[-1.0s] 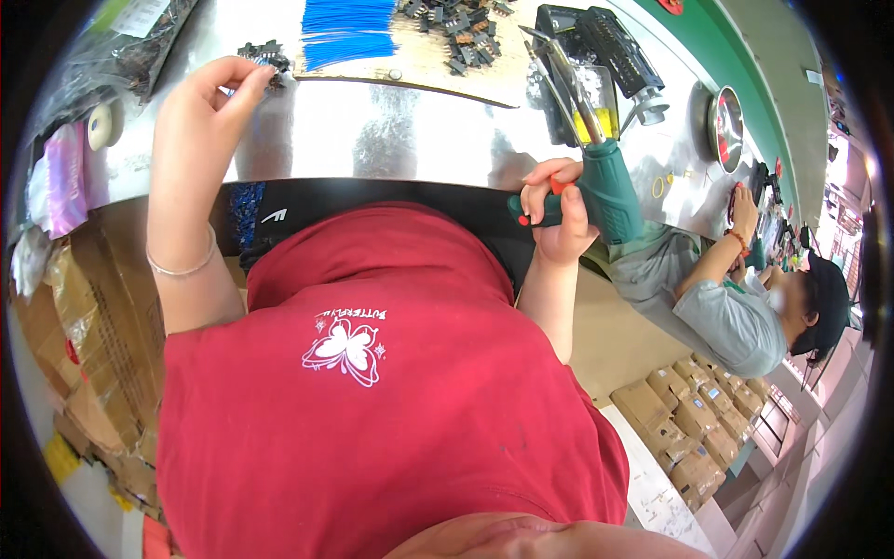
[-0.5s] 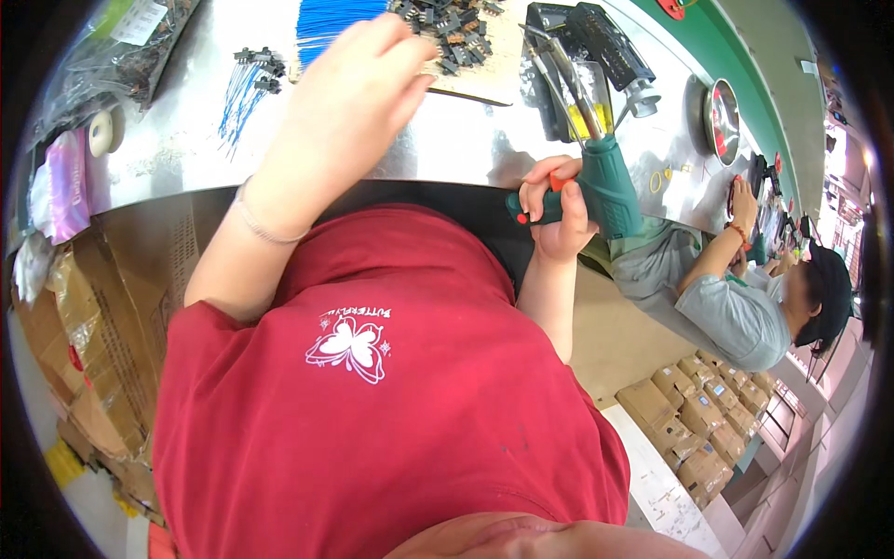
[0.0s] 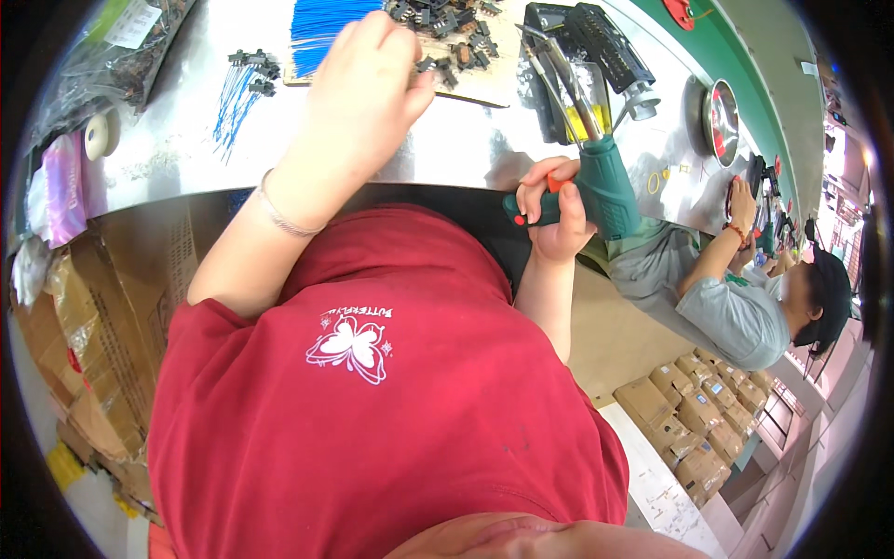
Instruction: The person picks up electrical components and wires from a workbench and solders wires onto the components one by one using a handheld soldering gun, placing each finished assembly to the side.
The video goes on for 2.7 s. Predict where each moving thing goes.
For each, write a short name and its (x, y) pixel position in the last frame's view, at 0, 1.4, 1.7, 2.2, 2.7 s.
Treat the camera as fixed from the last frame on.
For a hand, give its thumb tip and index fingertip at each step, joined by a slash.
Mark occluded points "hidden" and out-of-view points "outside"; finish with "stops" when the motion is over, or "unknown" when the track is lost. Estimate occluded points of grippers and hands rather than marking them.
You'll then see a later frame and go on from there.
small black switch: (425, 64) (379, 77) stops
left hand: (425, 63)/(412, 50) (361, 55)/(373, 32) (362, 53)/(360, 44) (361, 47)/(359, 40) (360, 64)/(356, 51)

